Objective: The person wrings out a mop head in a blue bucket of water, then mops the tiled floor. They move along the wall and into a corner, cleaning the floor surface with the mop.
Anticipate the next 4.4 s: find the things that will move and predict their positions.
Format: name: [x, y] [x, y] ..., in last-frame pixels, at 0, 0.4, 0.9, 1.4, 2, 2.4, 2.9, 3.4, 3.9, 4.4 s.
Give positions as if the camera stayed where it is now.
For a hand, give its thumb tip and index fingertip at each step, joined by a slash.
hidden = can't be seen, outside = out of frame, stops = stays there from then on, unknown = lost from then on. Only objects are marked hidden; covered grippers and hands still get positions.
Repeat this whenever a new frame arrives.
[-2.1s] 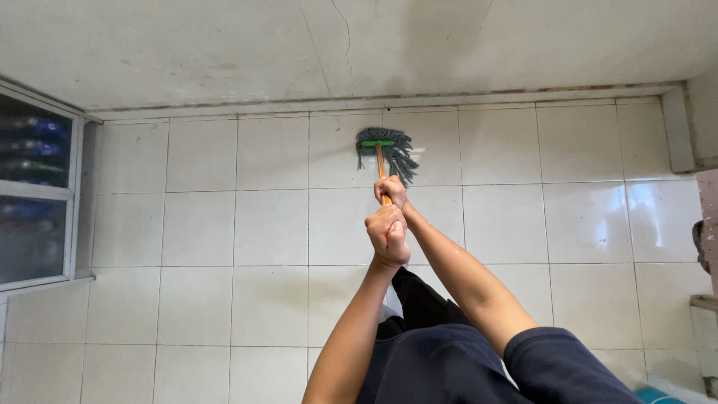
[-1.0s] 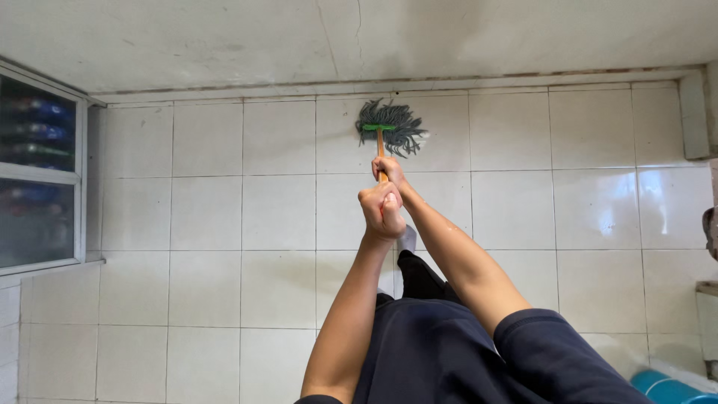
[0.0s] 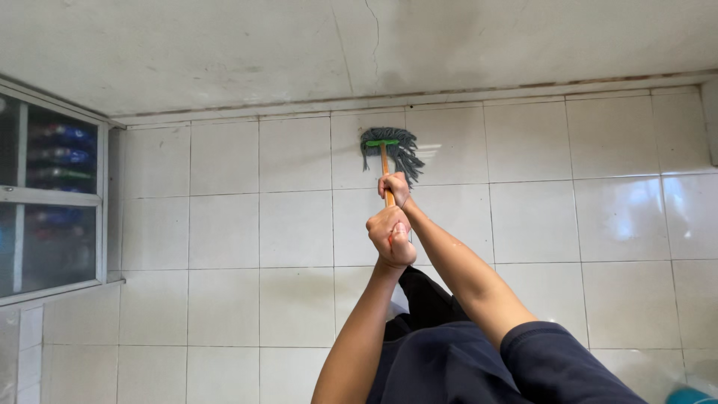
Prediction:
gray string mop with wooden handle: [384, 155] [377, 99] [368, 141] [340, 223] [334, 214] [321, 145] [312, 117] [293, 188] [262, 223] [255, 167]
left hand: [401, 225]/[401, 233] [405, 170]/[401, 178] [397, 221]/[396, 227] [346, 285]/[346, 289] [332, 294]/[335, 299] [324, 227]/[324, 234] [316, 193]/[315, 203] [282, 258]/[285, 263] [246, 288]/[247, 293] [243, 231]/[246, 237]
right hand: [383, 186]/[384, 195] [385, 150]/[385, 163] [386, 176]/[383, 187] [352, 227]/[359, 232] [349, 222]/[349, 234] [341, 183]/[340, 193] [337, 163]/[335, 173] [321, 202]/[321, 211] [291, 228]/[300, 234] [289, 190]/[294, 199]

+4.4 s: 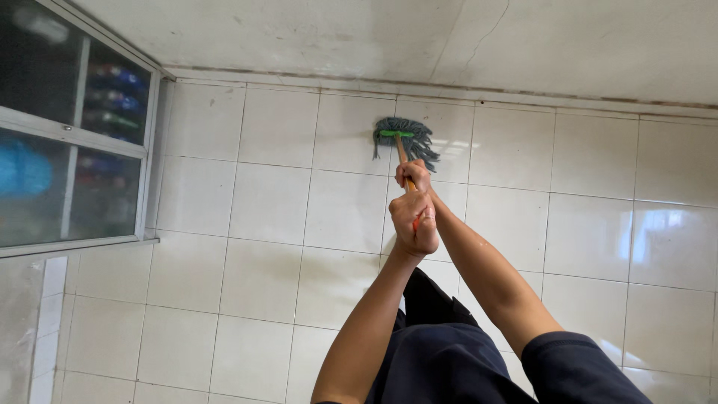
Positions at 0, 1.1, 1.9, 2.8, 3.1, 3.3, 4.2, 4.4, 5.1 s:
gray string mop with wooden handle: [399, 144] [386, 158] [356, 167] [362, 91] [353, 115] [336, 159] [314, 145] [315, 106] [318, 85]
left hand: [427, 213]/[423, 220] [398, 247]/[395, 254] [361, 252]/[360, 259] [371, 173]/[368, 183] [361, 209]/[360, 215] [333, 244]/[335, 251] [303, 221]/[303, 228] [313, 194]/[310, 201] [315, 165]/[313, 172]
right hand: [403, 171]/[406, 181] [384, 186]/[382, 195] [359, 201]/[361, 211] [370, 144]/[363, 155] [365, 162]/[361, 173] [349, 186]/[347, 198] [332, 175]/[330, 187] [332, 155]/[333, 166] [339, 136]/[334, 146]

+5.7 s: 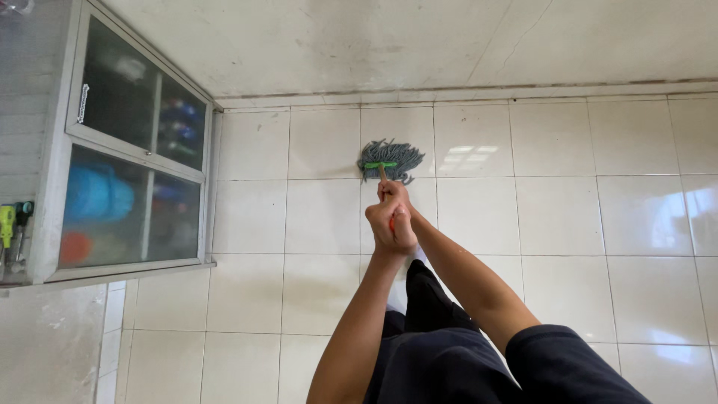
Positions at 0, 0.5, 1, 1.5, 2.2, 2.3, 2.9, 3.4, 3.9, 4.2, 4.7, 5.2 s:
gray string mop with wooden handle: [381, 168] [371, 169] [363, 93] [361, 71] [338, 165] [331, 176] [321, 155] [316, 76] [317, 78] [305, 125] [280, 187] [276, 156]
left hand: [400, 213]/[400, 218] [388, 210]/[393, 223] [377, 158]/[376, 167] [375, 126]/[372, 134] [338, 207]/[336, 214] [331, 216]/[327, 221] [318, 202]/[319, 208] [321, 149]/[318, 153] [318, 149]/[314, 153] [307, 206]/[304, 211] [265, 238]/[267, 248] [256, 204]/[270, 216]
right hand: [382, 190]/[384, 197] [375, 197]/[375, 200] [366, 148]/[371, 157] [366, 126]/[367, 137] [346, 189]/[351, 195] [340, 197]/[346, 202] [335, 187]/[339, 190] [332, 138]/[332, 147] [333, 138]/[332, 146] [329, 176]/[327, 185] [295, 218]/[301, 218] [292, 194]/[299, 194]

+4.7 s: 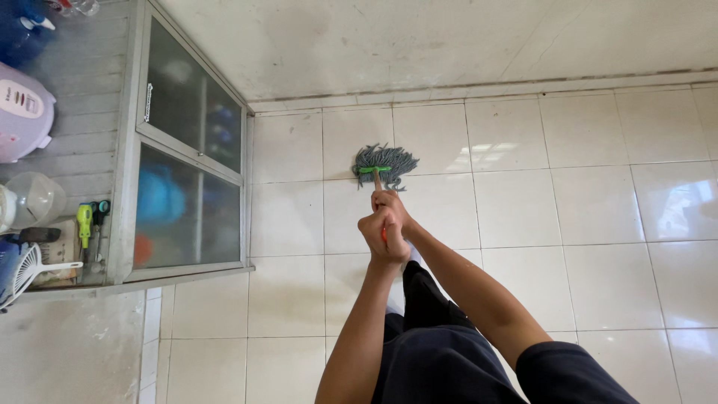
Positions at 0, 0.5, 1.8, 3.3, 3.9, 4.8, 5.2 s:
gray string mop with wooden handle: [377, 175] [369, 145] [343, 129] [306, 74] [299, 120] [265, 150] [270, 88]
left hand: [391, 219]/[389, 231] [388, 184]/[389, 199] [358, 207]/[356, 211] [317, 141]/[313, 144] [298, 175]/[297, 181] [253, 183]/[255, 193] [269, 141]/[269, 149]
right hand: [376, 209]/[381, 210] [367, 187]/[375, 187] [356, 182]/[355, 191] [324, 136]/[325, 145] [317, 163]/[318, 172] [290, 182]/[291, 186] [291, 141]/[296, 147]

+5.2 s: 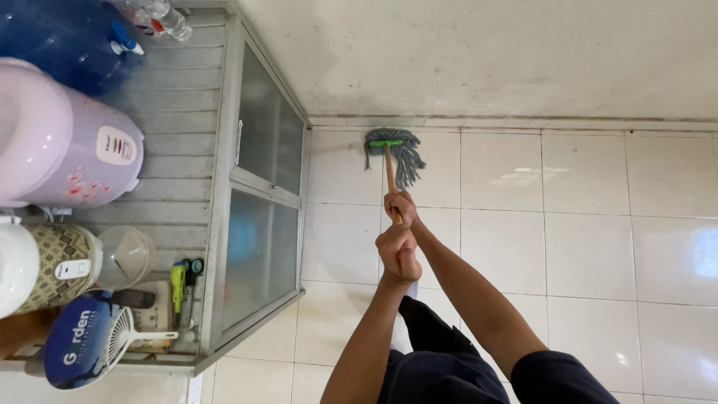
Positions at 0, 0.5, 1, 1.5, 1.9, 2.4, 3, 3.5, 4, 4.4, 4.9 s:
gray string mop with wooden handle: [388, 156] [389, 138] [374, 218] [351, 275] [345, 213] [341, 131] [336, 184] [295, 272] [290, 233] [282, 164] [285, 127]
left hand: [408, 243]/[406, 249] [415, 229]/[412, 234] [396, 302]/[395, 309] [358, 349]/[355, 352] [353, 298]/[351, 301] [357, 222]/[355, 227] [350, 279]/[348, 283] [295, 344]/[290, 345] [275, 320]/[275, 323] [274, 243]/[273, 249] [285, 208]/[282, 214]
right hand: [389, 202]/[394, 208] [397, 186]/[393, 196] [381, 233]/[384, 244] [356, 275]/[361, 276] [350, 237]/[356, 244] [346, 186]/[358, 192] [357, 217]/[356, 228] [312, 282]/[326, 278] [305, 247]/[310, 250] [295, 204]/[303, 207] [303, 178]/[306, 187]

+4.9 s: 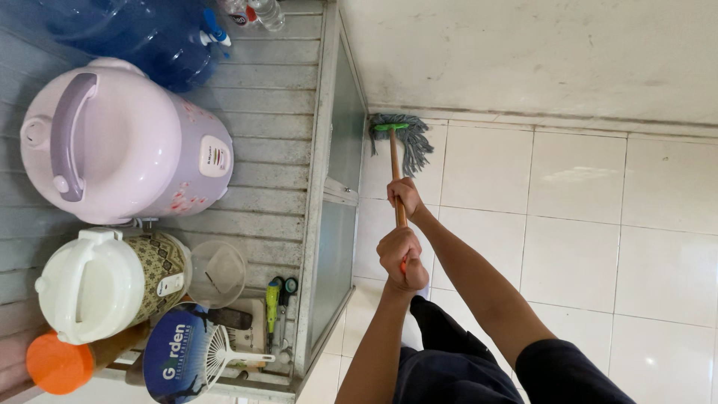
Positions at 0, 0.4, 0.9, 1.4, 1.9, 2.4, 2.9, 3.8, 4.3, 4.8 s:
gray string mop with wooden handle: [394, 143] [394, 185] [377, 278] [372, 230] [376, 150] [381, 182] [379, 293] [396, 165] [399, 174] [392, 303]
left hand: [415, 249]/[410, 256] [411, 312]/[405, 315] [382, 402]/outside [380, 339]/[378, 341] [388, 262]/[384, 264] [393, 300]/[390, 304] outside [411, 295]/[404, 296] [412, 296]/[408, 301] outside
right hand: [392, 191]/[395, 201] [393, 222]/[396, 235] [382, 281]/[379, 292] [370, 253]/[380, 258] [378, 203]/[384, 209] [386, 215]/[385, 227] [382, 282]/[383, 292] [396, 215]/[399, 229] [399, 217]/[399, 230] [389, 301]/[392, 309]

